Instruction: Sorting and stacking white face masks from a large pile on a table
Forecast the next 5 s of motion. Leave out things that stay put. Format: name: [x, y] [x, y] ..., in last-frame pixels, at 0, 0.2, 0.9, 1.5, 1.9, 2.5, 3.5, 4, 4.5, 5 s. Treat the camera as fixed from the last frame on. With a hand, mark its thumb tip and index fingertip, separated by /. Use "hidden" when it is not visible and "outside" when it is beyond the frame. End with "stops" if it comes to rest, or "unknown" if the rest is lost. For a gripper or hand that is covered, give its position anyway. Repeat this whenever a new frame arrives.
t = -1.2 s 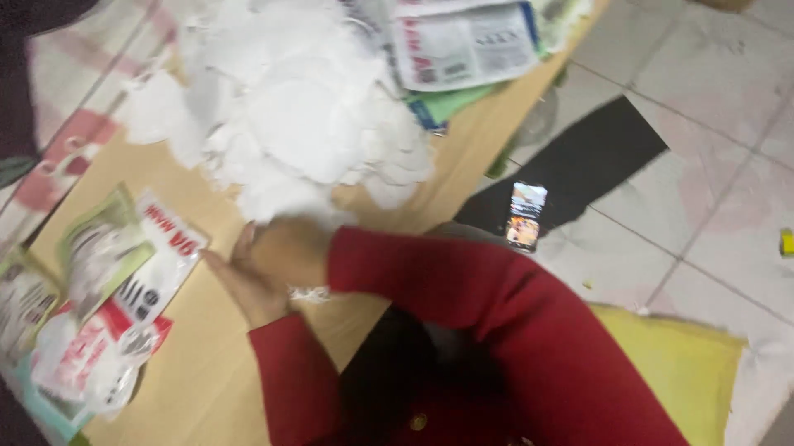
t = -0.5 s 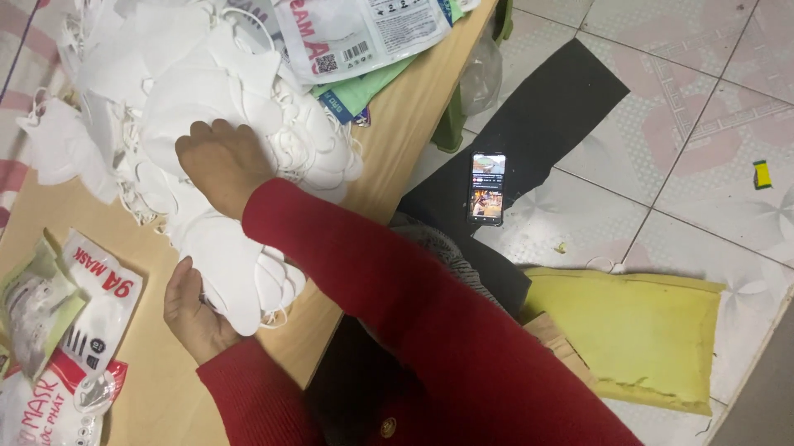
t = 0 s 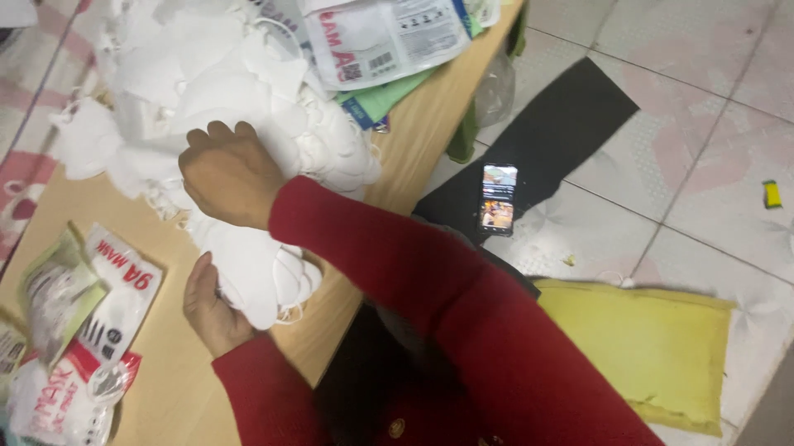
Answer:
white face mask: [198, 134] [171, 253] [255, 263] hidden hidden hidden hidden hidden hidden hidden
white face mask: hidden [233, 138] [218, 151] [208, 256] [256, 250] hidden hidden hidden hidden hidden
white face mask: hidden hidden hidden [226, 118] [225, 115] [227, 242] [263, 241] [263, 241] hidden hidden
white face mask: hidden hidden hidden hidden hidden hidden hidden [269, 132] [261, 234] [261, 234]
left hand: [207, 265]/[209, 256] [154, 281]/[192, 258] [188, 266]/[192, 251] [151, 284]/[169, 259] [220, 259]/[163, 259] [170, 266]/[200, 240] [227, 248]/[223, 238] [214, 248]/[223, 239] [232, 253]/[203, 236] [228, 255]/[221, 239]
right hand: [203, 181]/[211, 187] [192, 247]/[209, 241] [255, 135]/[251, 109] [218, 215]/[215, 208] [261, 150]/[250, 120] [237, 196]/[233, 182] unknown

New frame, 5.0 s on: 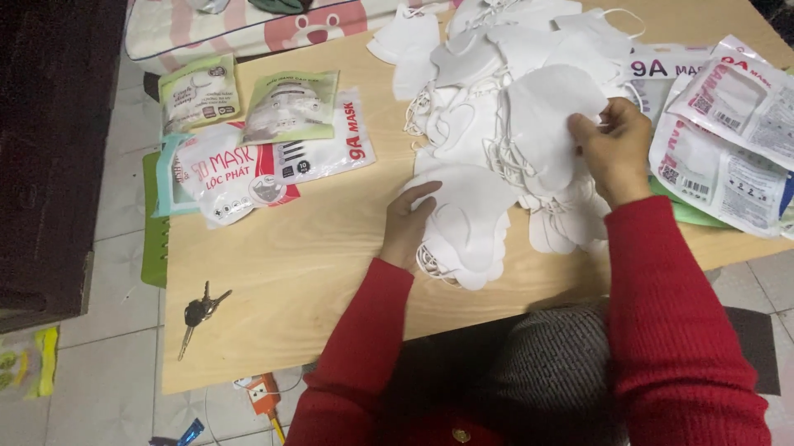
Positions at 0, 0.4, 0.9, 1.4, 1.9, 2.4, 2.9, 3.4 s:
white face mask: [552, 121] [465, 195] [460, 207] [464, 210] hidden hidden hidden hidden
white face mask: hidden [547, 125] [547, 125] [538, 123] [463, 195] [468, 204] hidden hidden
white face mask: hidden hidden hidden hidden [552, 116] [549, 122] [466, 202] [466, 207]
left hand: [432, 197]/[435, 182] [427, 182]/[428, 180] [425, 185]/[426, 177] [434, 193]/[437, 180] [438, 176]/[444, 177] [445, 190]/[423, 165] [439, 180]/[444, 177] [435, 190]/[438, 172]
right hand: [572, 125]/[585, 122] [503, 177]/[503, 188] [489, 176]/[490, 173] [568, 119]/[586, 101] [492, 170]/[495, 155] [569, 135]/[586, 111] [504, 190]/[502, 172] [547, 154]/[544, 140]

